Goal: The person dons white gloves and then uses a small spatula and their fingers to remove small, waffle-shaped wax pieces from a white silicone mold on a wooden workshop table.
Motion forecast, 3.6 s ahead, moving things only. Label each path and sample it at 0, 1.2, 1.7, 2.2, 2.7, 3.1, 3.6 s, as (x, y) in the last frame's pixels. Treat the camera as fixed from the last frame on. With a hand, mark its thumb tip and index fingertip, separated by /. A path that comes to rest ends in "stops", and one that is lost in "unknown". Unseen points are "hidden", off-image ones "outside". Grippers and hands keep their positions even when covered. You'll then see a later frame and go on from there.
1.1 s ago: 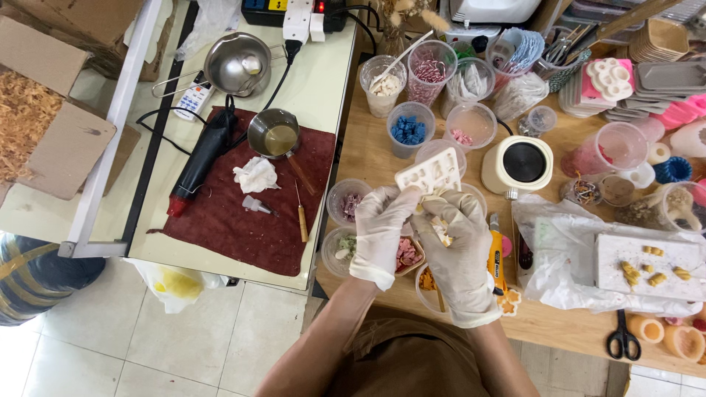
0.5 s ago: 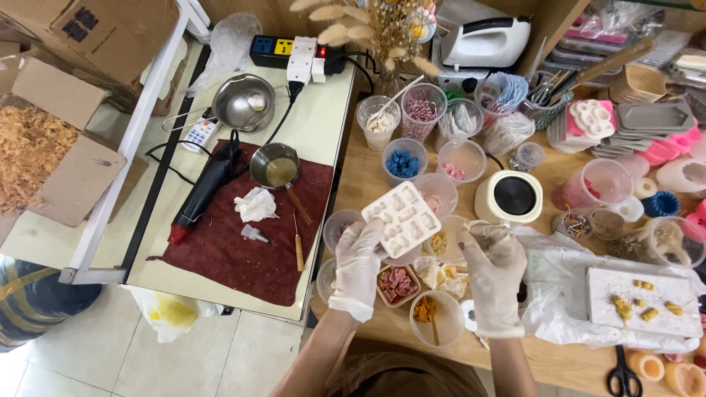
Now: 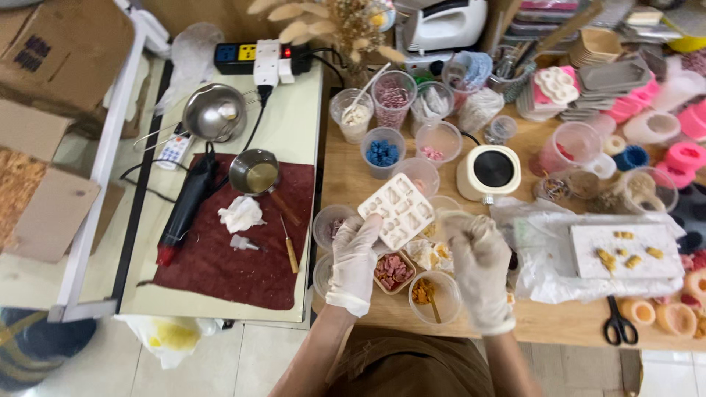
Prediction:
white silicone mold: (397, 211) (452, 249) (497, 276) (546, 249) (554, 230) (579, 230) (579, 230)
small yellow waffle-shaped wax pieces: (606, 259) (606, 259) (641, 265) (679, 271) (690, 274) (630, 280) (557, 289)
left hand: (376, 219)/(381, 215) (430, 244)/(439, 237) (486, 276)/(488, 266) (546, 244)/(540, 238) (549, 222)/(535, 203) (633, 277)/(626, 267) (526, 262)/(566, 258)
right hand: (453, 237)/(446, 223) (566, 313)/(585, 293) (579, 281)/(599, 261) (679, 284)/(690, 272) (688, 285)/(693, 268) (661, 291)/(658, 271) (604, 251)/(603, 242)

